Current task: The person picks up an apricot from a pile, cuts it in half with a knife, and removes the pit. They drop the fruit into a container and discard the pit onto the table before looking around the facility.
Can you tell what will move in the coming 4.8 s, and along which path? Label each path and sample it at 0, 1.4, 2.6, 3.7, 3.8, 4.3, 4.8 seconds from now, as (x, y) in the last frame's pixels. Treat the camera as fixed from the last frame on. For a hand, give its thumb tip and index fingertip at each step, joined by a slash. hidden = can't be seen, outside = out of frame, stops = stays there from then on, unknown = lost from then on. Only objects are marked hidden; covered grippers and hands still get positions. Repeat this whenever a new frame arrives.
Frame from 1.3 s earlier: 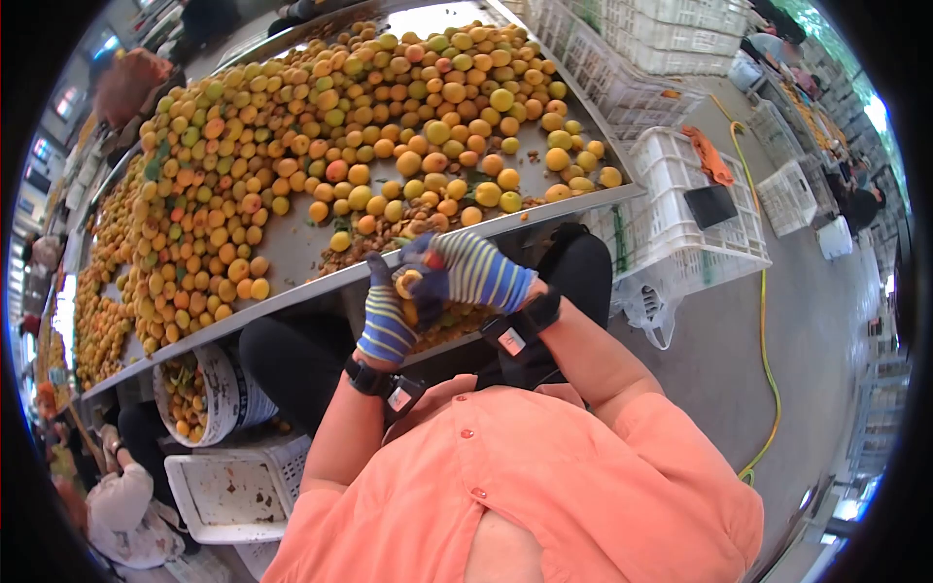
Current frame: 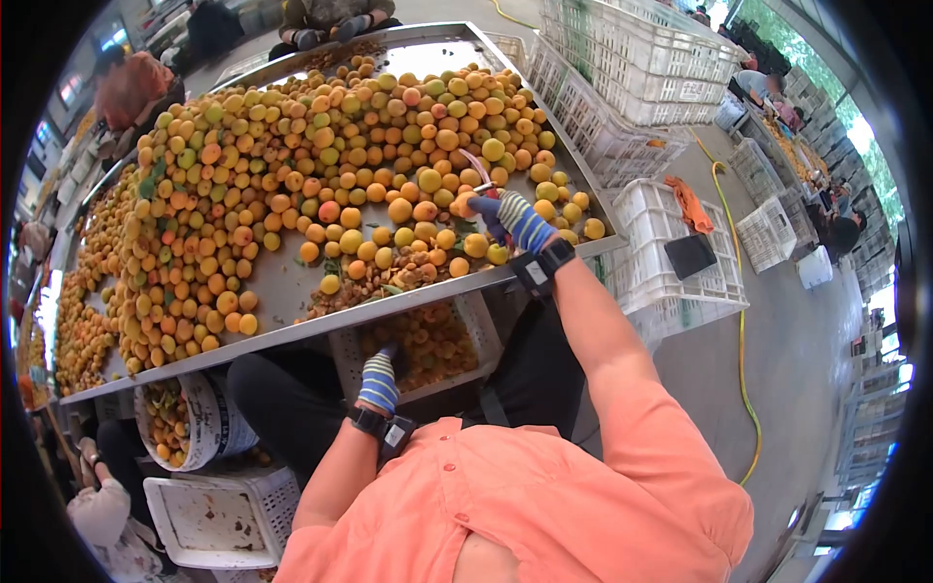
curved knife with red handle: (483, 178) (358, 273) (353, 269) hidden hidden hidden hidden
orange apricot: (466, 204) (339, 309) (323, 274) (286, 307) (302, 307) (303, 317) (319, 318)
left hand: (391, 341)/(397, 340) (364, 308)/(359, 282) (317, 269)/(338, 259) (314, 274)/(299, 255) (317, 275)/(324, 259) (328, 280)/(330, 266) (342, 285)/(331, 266)
right hand: (469, 206)/(479, 219) (376, 300)/(370, 301) (365, 288)/(366, 298) (355, 293)/(361, 294) (351, 302)/(359, 300) (364, 303)/(374, 305) (370, 316)/(378, 314)

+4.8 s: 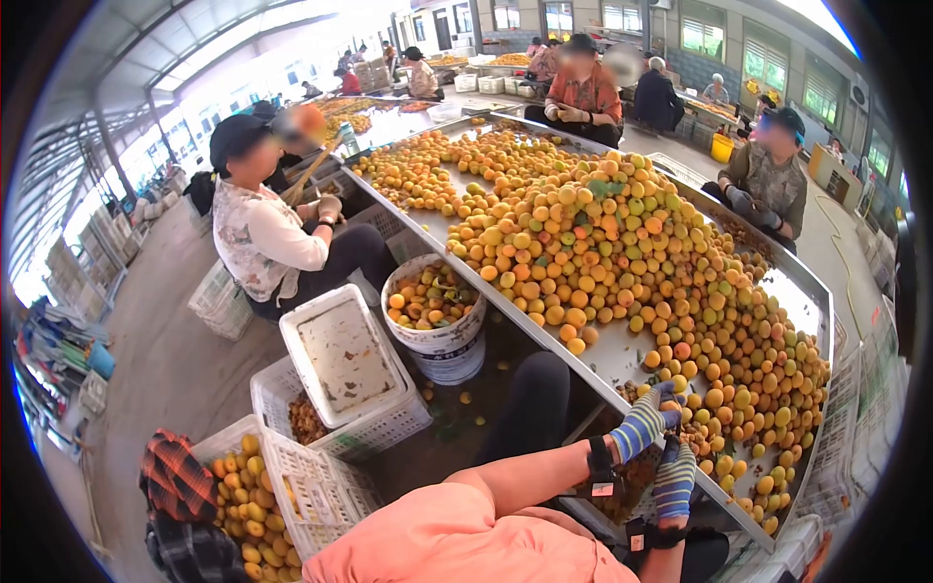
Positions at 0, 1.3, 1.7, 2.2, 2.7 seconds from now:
curved knife with red handle: hidden hidden hidden (697, 445) (755, 443)
orange apricot: (671, 411) (688, 433) (704, 442) (686, 437) (670, 446)
left hand: (679, 407)/(680, 389) (685, 440)/(706, 427) (695, 458)/(715, 431) (689, 426)/(702, 417) (676, 420)/(681, 435)
right hand: (673, 438)/(669, 441) (688, 439)/(693, 428) (710, 439)/(706, 442) (692, 441)/(689, 447) (749, 429)/(735, 442)

